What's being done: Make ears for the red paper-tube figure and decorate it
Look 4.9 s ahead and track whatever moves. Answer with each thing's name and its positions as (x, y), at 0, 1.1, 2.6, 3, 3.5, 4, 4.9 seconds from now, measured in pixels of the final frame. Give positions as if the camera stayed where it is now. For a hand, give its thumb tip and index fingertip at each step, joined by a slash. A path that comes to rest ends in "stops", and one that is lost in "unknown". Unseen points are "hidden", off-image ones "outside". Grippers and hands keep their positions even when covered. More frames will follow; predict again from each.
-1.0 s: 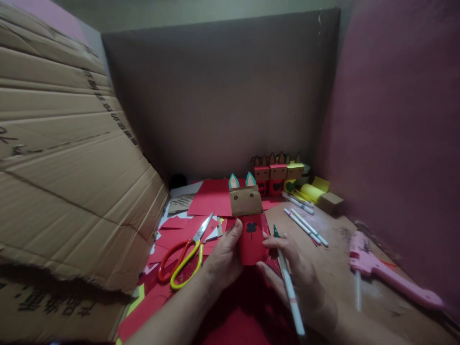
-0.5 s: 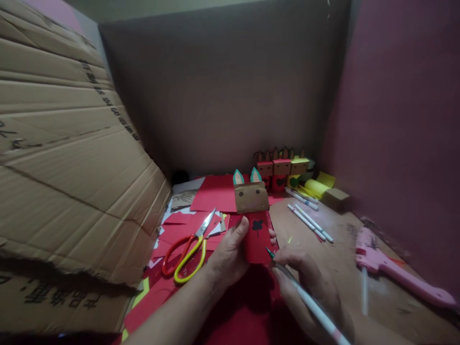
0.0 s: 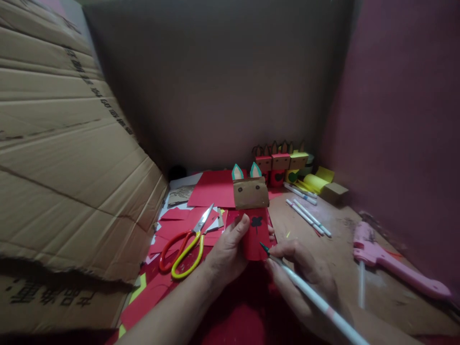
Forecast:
white marker with green tip: (309, 292) (314, 292) (307, 291) (303, 291) (307, 294) (325, 289) (316, 285)
right hand: (275, 263)/(273, 260) (275, 260)/(277, 259) (271, 260)/(271, 257) (270, 264)/(270, 261) (271, 267)/(270, 274) (279, 257)/(281, 260) (275, 256)/(277, 256)

